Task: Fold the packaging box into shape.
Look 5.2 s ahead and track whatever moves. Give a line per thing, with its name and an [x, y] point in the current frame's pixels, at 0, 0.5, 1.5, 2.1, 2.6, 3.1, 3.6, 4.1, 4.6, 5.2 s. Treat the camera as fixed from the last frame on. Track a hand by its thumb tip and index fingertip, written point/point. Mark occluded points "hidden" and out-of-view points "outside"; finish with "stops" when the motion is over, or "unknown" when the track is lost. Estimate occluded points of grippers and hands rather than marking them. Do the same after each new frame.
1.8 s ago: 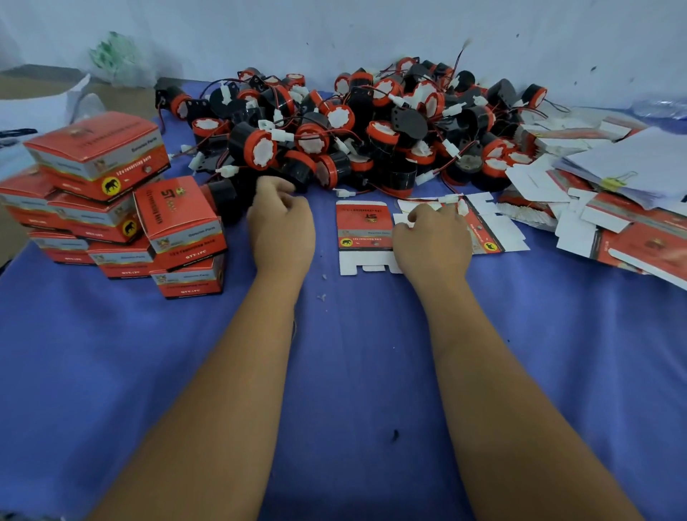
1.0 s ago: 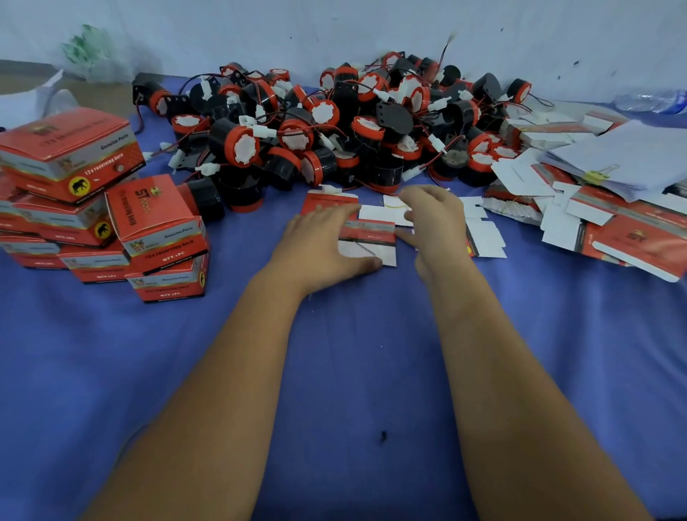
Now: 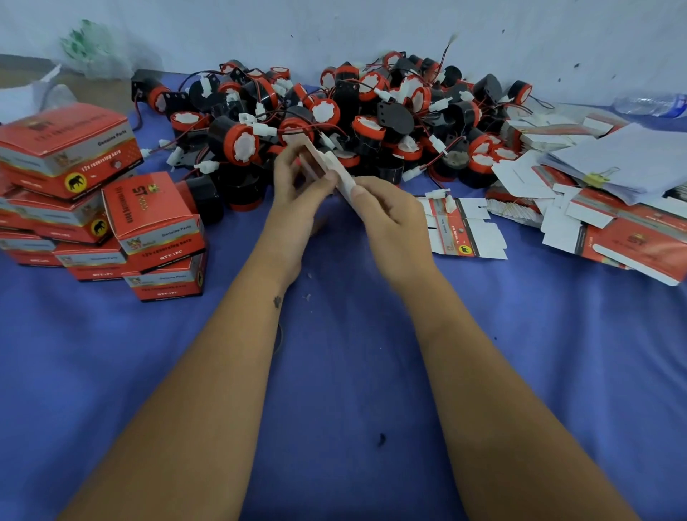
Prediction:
red and white cardboard packaging box: [327, 170] [330, 167] [337, 185] [385, 210] [389, 183] [362, 177] [364, 176] [360, 199] [371, 201] [376, 203]
left hand: [327, 176]/[311, 145] [328, 160]/[302, 141] [323, 185]/[317, 156] [377, 196]/[370, 167] [374, 201]/[367, 148] [328, 162]/[327, 134] [332, 172]/[334, 139] [325, 180]/[346, 152] [342, 186]/[351, 156] [348, 183]/[355, 144]
right hand: [356, 189]/[335, 192] [367, 181]/[367, 185] [362, 198]/[359, 193] [415, 198]/[405, 190] [422, 175]/[414, 181] [382, 154]/[385, 127] [372, 170]/[381, 137] [357, 184]/[369, 169] [378, 176]/[374, 174] [386, 183]/[392, 175]

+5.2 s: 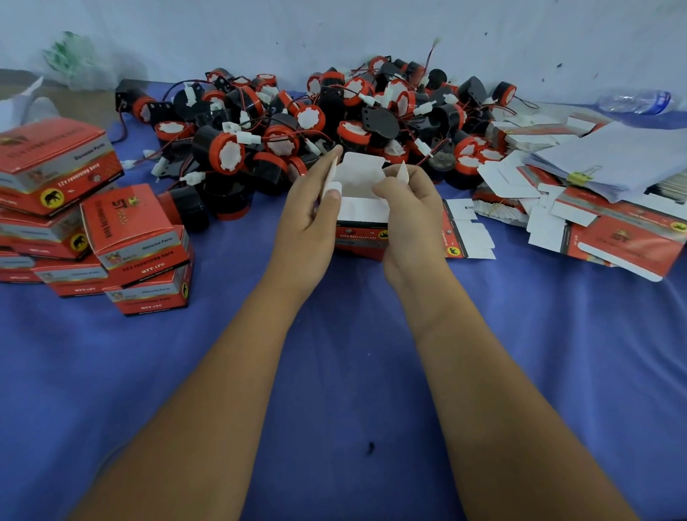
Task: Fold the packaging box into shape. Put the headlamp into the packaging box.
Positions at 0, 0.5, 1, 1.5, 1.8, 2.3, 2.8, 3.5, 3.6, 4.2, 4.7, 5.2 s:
red and white cardboard packaging box: [361, 208] [352, 206] [346, 210] [348, 217] [344, 215] [338, 206] [336, 180] [311, 210] [312, 207] [318, 206] [318, 205] [313, 219]
red and black round headlamp with wire: [366, 172] [366, 172] [366, 172] [366, 172] [366, 172] [366, 172] [366, 172] [366, 172] [366, 172] [373, 172] [414, 168] [321, 180]
left hand: [332, 189]/[338, 150] [330, 193]/[341, 146] [326, 190]/[331, 156] [330, 200]/[339, 185] [331, 206]/[332, 178] [288, 171]/[310, 160] [327, 180]/[319, 169] [284, 221]/[292, 198] [284, 220]/[293, 198] [289, 209]/[296, 196] [294, 186]/[286, 173] [288, 177]/[307, 180]
right hand: [370, 188]/[376, 181] [367, 207]/[358, 161] [355, 197]/[355, 165] [355, 206]/[354, 185] [353, 212]/[355, 177] [375, 170]/[349, 190] [360, 210]/[384, 147] [375, 206]/[361, 175] [377, 194]/[374, 156] [358, 186]/[391, 155] [390, 169]/[429, 144] [302, 199]/[335, 158]

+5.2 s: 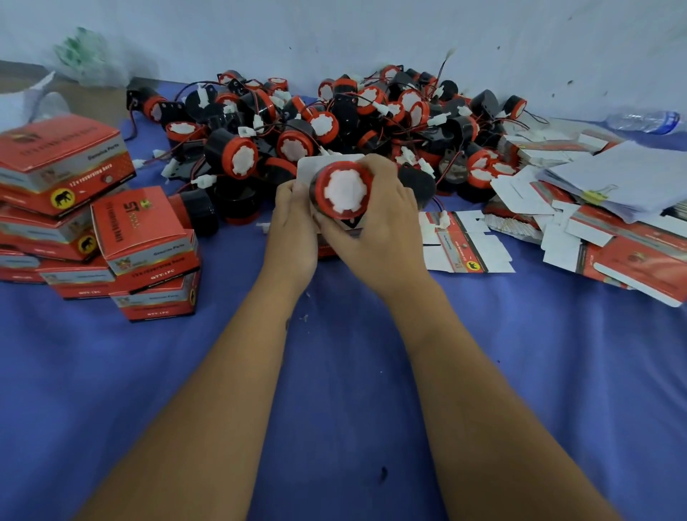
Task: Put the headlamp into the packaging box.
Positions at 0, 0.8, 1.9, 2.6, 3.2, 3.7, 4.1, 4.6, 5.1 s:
red and white cardboard packaging box: [324, 228] [334, 218] [344, 215] [341, 215] [344, 213] [341, 210] [337, 188] [337, 204] [341, 213]
red and black round headlamp with wire: [342, 191] [327, 198] [334, 211] [331, 217] [329, 215] [330, 216] [320, 219] [329, 219] [337, 220]
left hand: [302, 184]/[320, 188] [306, 187]/[325, 174] [335, 194]/[333, 193] [338, 215]/[329, 185] [351, 213]/[334, 168] [343, 215]/[327, 167] [323, 181]/[345, 187] [349, 218]/[343, 179] [361, 217]/[335, 180]
right hand: [317, 208]/[352, 167] [352, 215]/[343, 191] [423, 178]/[420, 184] [351, 218]/[355, 217] [344, 219]/[340, 227] [367, 190]/[367, 196] [325, 209]/[311, 215] [340, 194]/[343, 197] [373, 209]/[364, 180]

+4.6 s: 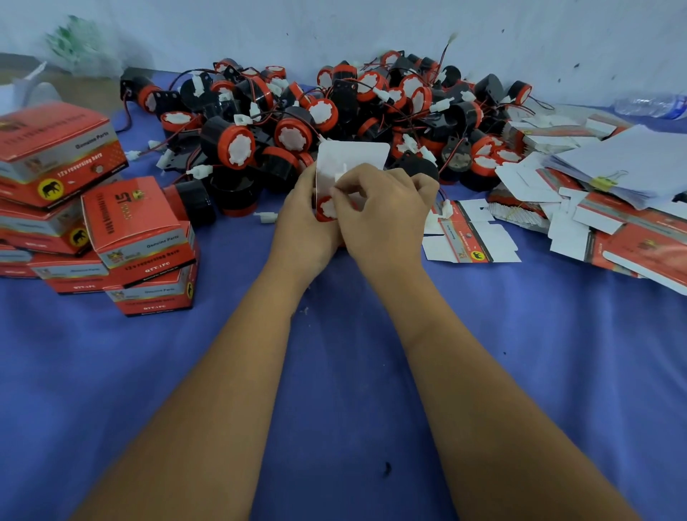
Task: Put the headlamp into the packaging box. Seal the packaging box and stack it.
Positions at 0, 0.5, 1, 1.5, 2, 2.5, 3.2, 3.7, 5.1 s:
red and white cardboard packaging box: [337, 193] [341, 202] [345, 204] [341, 207] [346, 210] [347, 210] [347, 211] [351, 213] [341, 226]
red and black round headlamp with wire: [328, 208] [337, 210] [337, 210] [337, 211] [342, 218] [345, 215] [349, 215] [351, 218] hidden
left hand: [349, 208]/[342, 168] [362, 207]/[335, 169] [351, 201]/[336, 176] [320, 192]/[342, 169] [331, 209]/[331, 165] [335, 206]/[333, 165] [336, 207]/[334, 169] [338, 208]/[339, 172] [333, 231]/[335, 195]
right hand: [340, 183]/[343, 186] [374, 198]/[364, 168] [363, 182]/[377, 220] [352, 203]/[354, 193] [352, 205]/[345, 203] [351, 196]/[360, 169] [374, 207]/[364, 179] [370, 218]/[354, 207] [348, 235]/[348, 199]

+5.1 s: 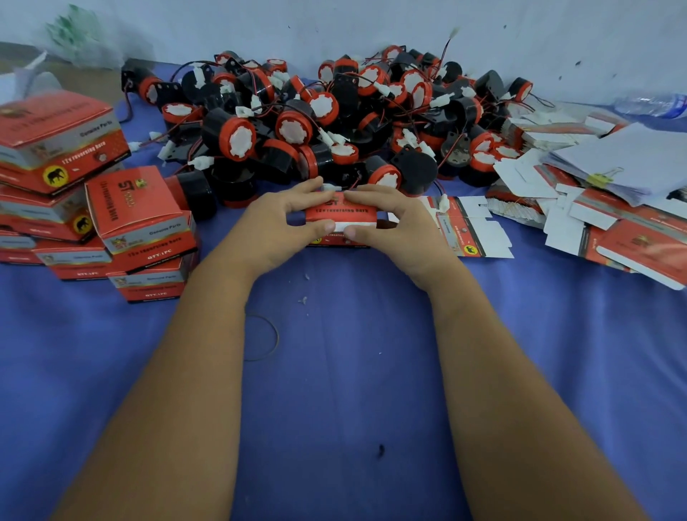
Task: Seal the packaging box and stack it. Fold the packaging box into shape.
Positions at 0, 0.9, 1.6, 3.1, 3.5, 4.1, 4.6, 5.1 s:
red and white cardboard packaging box: [340, 218] [336, 219] [340, 216] [189, 166] [156, 155] [148, 186] stops
red and white cardboard packaging box: [459, 227] [459, 227] [459, 227] [459, 227] [459, 227] [459, 227] [438, 221] [402, 233]
left hand: [332, 224]/[335, 187] [315, 213]/[331, 186] [317, 222]/[323, 188] unknown
right hand: [347, 227]/[347, 192] [348, 209]/[336, 189] [351, 231]/[344, 193] [109, 163]/[157, 127] [100, 164]/[135, 129] [351, 158]/[351, 136] [400, 221]/[441, 199] [453, 200]/[451, 202]

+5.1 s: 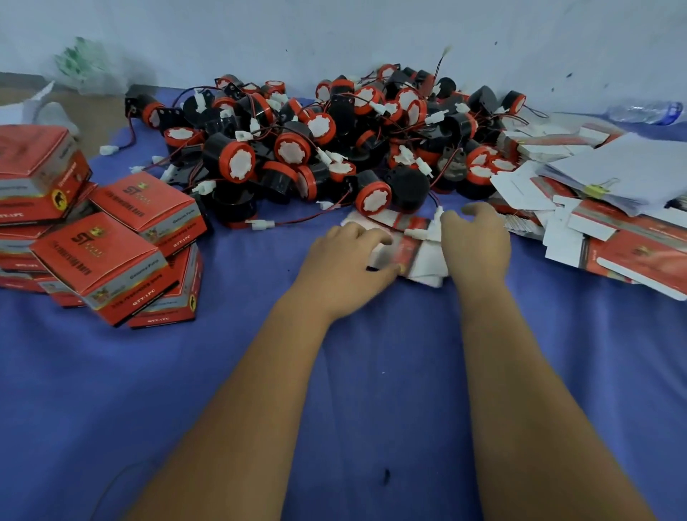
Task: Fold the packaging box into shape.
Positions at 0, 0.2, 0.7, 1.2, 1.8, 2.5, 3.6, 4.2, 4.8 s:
red and white cardboard packaging box: [401, 249] [378, 237] [358, 192] [327, 191] [335, 196] [352, 184] [373, 209] [358, 211] [354, 213]
left hand: [396, 262]/[390, 235] [404, 295]/[385, 220] [313, 181]/[327, 165] [305, 169]/[304, 149] [330, 172]/[324, 140] [351, 195]/[326, 151] [346, 207]/[352, 173] [327, 204]/[333, 149] [324, 182]/[308, 156]
right hand: [451, 215]/[449, 217] [453, 221]/[442, 207] [413, 188]/[401, 196] [354, 203]/[355, 223] [368, 213]/[361, 227] [415, 157]/[388, 148] [377, 195]/[382, 181] [367, 206]/[372, 171] [374, 193]/[364, 163]

